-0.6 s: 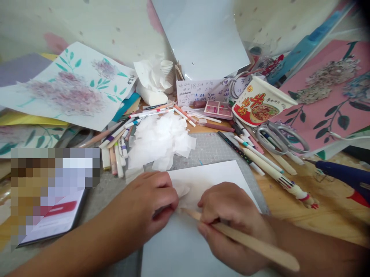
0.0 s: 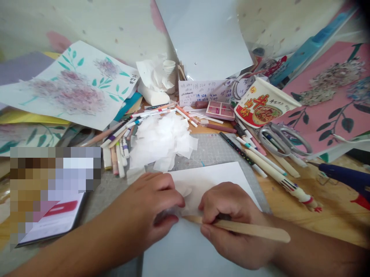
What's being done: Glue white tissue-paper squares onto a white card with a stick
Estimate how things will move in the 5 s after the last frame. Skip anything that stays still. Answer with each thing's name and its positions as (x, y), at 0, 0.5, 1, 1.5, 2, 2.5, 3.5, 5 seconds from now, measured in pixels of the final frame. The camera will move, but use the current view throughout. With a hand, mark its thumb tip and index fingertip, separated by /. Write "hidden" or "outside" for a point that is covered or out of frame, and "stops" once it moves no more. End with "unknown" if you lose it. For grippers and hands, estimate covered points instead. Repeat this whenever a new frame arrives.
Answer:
pointed wooden craft stick: (234, 227) (228, 214) (234, 205) (229, 216) (228, 199) (226, 195) (226, 192) (224, 187)
white tissue-paper square: hidden hidden hidden hidden hidden (165, 164) (181, 195) (180, 201)
left hand: (168, 211)/(181, 213) (164, 212)/(172, 222) (163, 218)/(172, 231) (165, 217)/(181, 221) (161, 218)/(163, 233) (165, 171)/(159, 169) (172, 196)/(171, 203) (161, 203)/(171, 207)
right hand: (206, 225)/(222, 236) (201, 214)/(215, 224) (205, 208)/(218, 216) (203, 216)/(217, 225) (206, 208)/(216, 207) (204, 201)/(215, 201) (198, 192)/(214, 199) (201, 186)/(215, 197)

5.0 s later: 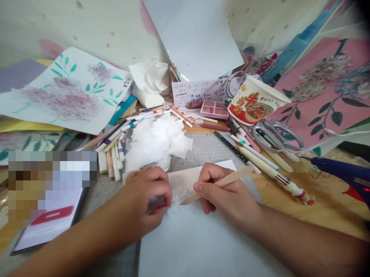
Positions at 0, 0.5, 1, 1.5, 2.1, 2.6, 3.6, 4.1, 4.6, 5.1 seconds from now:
pointed wooden craft stick: (216, 185) (211, 197) (210, 194) (210, 194) (212, 194) (220, 188) (207, 192) (215, 185) stops
white tissue-paper square: (175, 202) (173, 208) (172, 210) (168, 209) hidden hidden hidden hidden hidden hidden
white tissue-paper square: hidden hidden hidden (155, 174) (174, 178) (176, 198) (172, 201) (173, 199) stops
left hand: (157, 204)/(167, 208) (163, 212)/(176, 209) (157, 211)/(171, 223) (154, 174)/(155, 169) (161, 180)/(164, 186) (160, 200)/(163, 216) (162, 201)/(171, 206) (163, 196)/(165, 201) (164, 200)/(169, 209) (163, 201)/(169, 208)
right hand: (194, 185)/(208, 195) (190, 198)/(203, 208) (189, 195)/(200, 204) (188, 196)/(198, 204) (189, 197)/(201, 204) (197, 185)/(210, 198) (186, 192)/(196, 202) (192, 185)/(205, 194) stops

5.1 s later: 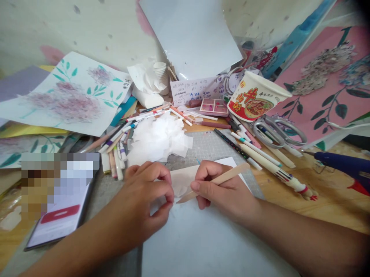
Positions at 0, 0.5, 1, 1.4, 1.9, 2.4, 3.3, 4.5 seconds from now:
pointed wooden craft stick: (212, 183) (212, 182) (208, 184) (211, 181) (212, 199) (217, 187) (213, 199) (214, 190)
left hand: (164, 199)/(170, 206) (161, 195)/(164, 202) (162, 195)/(166, 201) (162, 201)/(166, 211) (160, 202)/(171, 201) (157, 208)/(164, 215) (155, 220)/(184, 209) (154, 225)/(171, 221)
right hand: (191, 184)/(203, 193) (192, 182)/(204, 189) (186, 186)/(198, 192) (191, 179)/(202, 190) (185, 196)/(193, 206) (191, 184)/(202, 197) (184, 201)/(198, 213) (188, 191)/(200, 201)

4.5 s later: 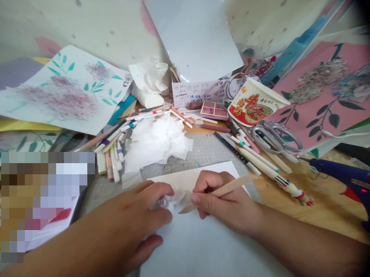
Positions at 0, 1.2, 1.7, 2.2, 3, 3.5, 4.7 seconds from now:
pointed wooden craft stick: (214, 195) (232, 158) (211, 175) stops
blue hot glue gun: (346, 175) (346, 175) outside outside (221, 212) (220, 211) (220, 218)
white tissue-paper square: (175, 203) (161, 206) hidden hidden hidden hidden hidden
left hand: (152, 230)/(170, 226) (148, 190)/(167, 194) (163, 213)/(181, 190) (161, 201)/(176, 178) (163, 222)/(178, 182) (163, 224)/(175, 179) (162, 225)/(175, 178)
right hand: (190, 196)/(202, 205) (213, 157)/(207, 155) (347, 213)/(340, 210) outside (231, 224)/(241, 228) (234, 221)/(236, 227) (236, 231)/(238, 234)

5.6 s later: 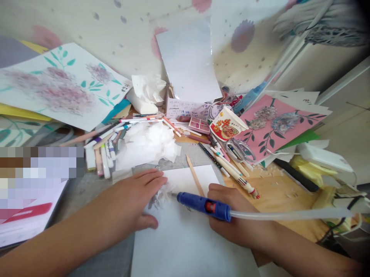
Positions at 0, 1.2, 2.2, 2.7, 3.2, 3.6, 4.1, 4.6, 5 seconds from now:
pointed wooden craft stick: (195, 176) (195, 176) (195, 176) (195, 176) (195, 176) (195, 176) (195, 165) (176, 161) (192, 173)
blue hot glue gun: (205, 205) (203, 206) (201, 185) (307, 183) (285, 182) stops
white tissue-paper square: hidden hidden hidden hidden hidden hidden hidden (168, 153) (175, 165)
left hand: (148, 219)/(164, 180) (150, 218)/(166, 180) (151, 219)/(165, 179) (146, 208)/(161, 179) (144, 203)/(158, 177) (139, 217)/(158, 182) (137, 218)/(153, 190) unknown
right hand: (217, 216)/(220, 217) (217, 217)/(218, 219) (219, 198)/(202, 199) (293, 190)/(292, 192) (280, 186)/(285, 190) (219, 200)/(213, 188) (199, 162)/(186, 162) (176, 162)/(172, 161) (181, 178)/(186, 174)

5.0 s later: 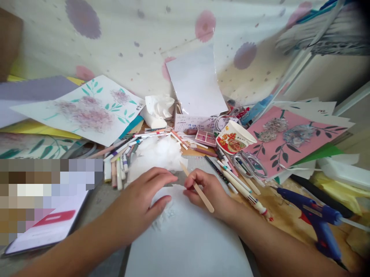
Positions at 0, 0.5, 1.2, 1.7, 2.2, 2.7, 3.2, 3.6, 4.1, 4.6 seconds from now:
pointed wooden craft stick: (197, 189) (214, 173) (201, 182) (195, 186) (191, 184) (198, 189) (196, 190) (197, 184) (190, 185) (209, 169)
white tissue-paper square: (180, 179) (185, 178) (176, 202) (173, 203) (170, 212) (173, 211) (170, 213) (173, 208) (170, 210) (167, 207)
left hand: (165, 192)/(176, 183) (175, 196)/(174, 204) (171, 203)/(170, 211) (168, 204)/(168, 209) (166, 217)/(170, 217) (162, 208)/(169, 214) (165, 208)/(166, 217) (165, 202)/(166, 211) (163, 202)/(164, 209) (166, 206)/(169, 205)
right hand: (186, 192)/(191, 189) (201, 176)/(194, 174) (196, 172)/(194, 188) (189, 178)/(186, 193) (181, 180)/(182, 193) (191, 179)/(191, 194) (190, 182)/(187, 196) (190, 177)/(188, 192) (183, 180)/(183, 192) (211, 156)/(205, 166)

